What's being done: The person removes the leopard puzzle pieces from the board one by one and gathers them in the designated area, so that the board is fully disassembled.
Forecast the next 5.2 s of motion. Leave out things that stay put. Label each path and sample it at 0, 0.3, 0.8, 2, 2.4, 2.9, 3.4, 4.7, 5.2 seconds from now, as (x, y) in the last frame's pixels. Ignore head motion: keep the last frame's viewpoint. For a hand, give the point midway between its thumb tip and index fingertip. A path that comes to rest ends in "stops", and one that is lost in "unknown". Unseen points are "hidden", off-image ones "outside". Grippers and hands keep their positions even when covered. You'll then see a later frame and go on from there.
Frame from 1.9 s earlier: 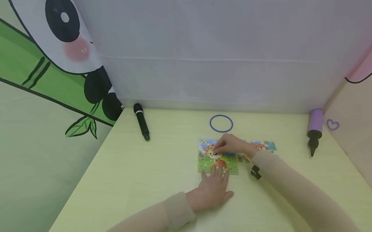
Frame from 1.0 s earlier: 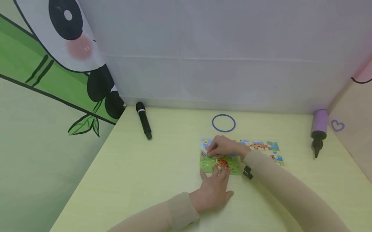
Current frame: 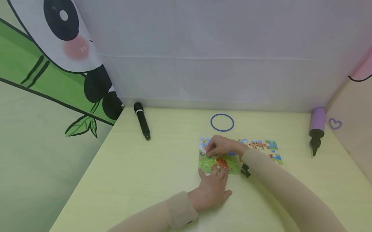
green grass corner puzzle piece: (206, 164) (206, 163) (207, 163) (218, 151) (230, 154) (242, 162) (248, 167) stops
right hand: (202, 155) (202, 154) (203, 154) (214, 142) (224, 144) (236, 153) (241, 159) (237, 157) (233, 157)

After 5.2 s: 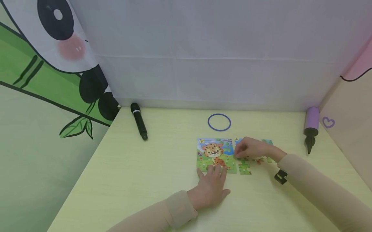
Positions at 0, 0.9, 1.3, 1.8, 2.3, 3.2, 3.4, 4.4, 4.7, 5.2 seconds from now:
leopard body puzzle piece: (219, 163) (219, 163) (219, 163) (219, 165) (219, 165) (219, 165) (219, 165) (231, 160) (242, 163) (255, 167)
right hand: (230, 156) (217, 153) (211, 154) (209, 157) (208, 158) (208, 158) (209, 158) (224, 153) (234, 156) (246, 162)

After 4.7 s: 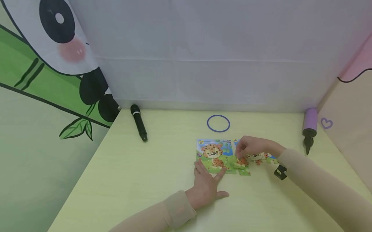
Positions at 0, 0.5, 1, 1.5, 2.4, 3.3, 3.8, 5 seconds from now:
leopard body puzzle piece: (241, 163) (254, 167) (260, 168) stops
right hand: (233, 157) (245, 162) (253, 162) (251, 163) (252, 164) (250, 164) (246, 160) (221, 158)

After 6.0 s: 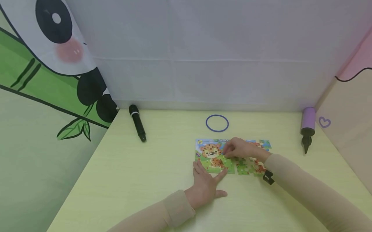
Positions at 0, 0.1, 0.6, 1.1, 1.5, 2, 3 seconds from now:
green corner puzzle piece with tail: (227, 163) (227, 163) (235, 160) (249, 158) (265, 161) (276, 167) (275, 169)
right hand: (219, 155) (219, 155) (228, 151) (243, 150) (258, 154) (267, 158) (266, 160)

